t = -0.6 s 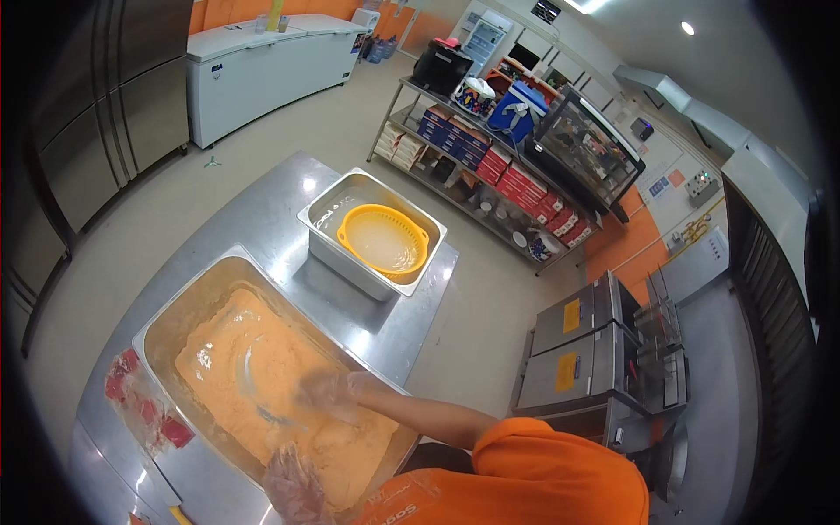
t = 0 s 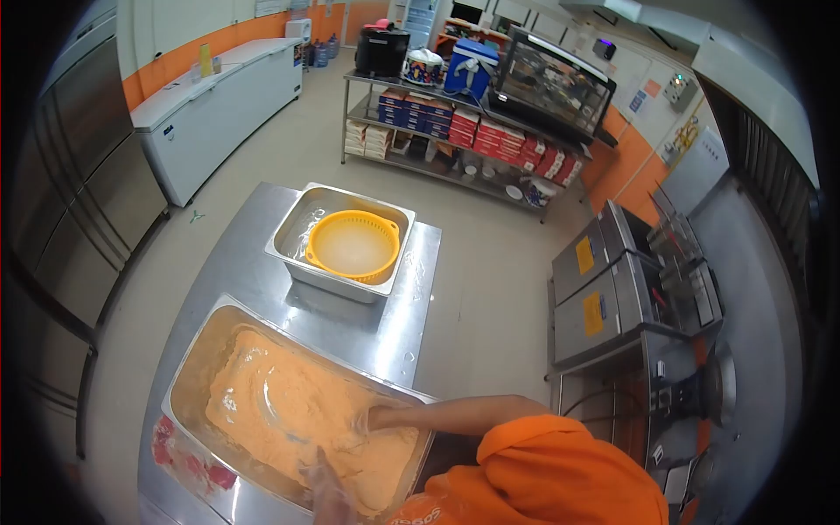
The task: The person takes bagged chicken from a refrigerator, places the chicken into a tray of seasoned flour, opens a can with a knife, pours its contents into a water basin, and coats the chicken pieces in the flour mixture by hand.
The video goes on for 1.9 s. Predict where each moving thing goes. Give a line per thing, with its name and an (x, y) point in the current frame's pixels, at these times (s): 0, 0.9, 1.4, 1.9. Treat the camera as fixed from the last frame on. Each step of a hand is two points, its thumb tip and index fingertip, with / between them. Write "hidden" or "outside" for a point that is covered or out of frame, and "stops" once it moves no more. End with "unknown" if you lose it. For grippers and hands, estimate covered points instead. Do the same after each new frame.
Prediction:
flour-coated chicken piece: (346, 453) (334, 428) (300, 438) hidden
left hand: (318, 449)/(307, 456) (298, 460)/(295, 455) (321, 466)/(298, 447) (303, 451)/(308, 448)
right hand: (355, 425)/(362, 423) (354, 422)/(357, 415) (333, 419)/(341, 420) (341, 426)/(343, 423)

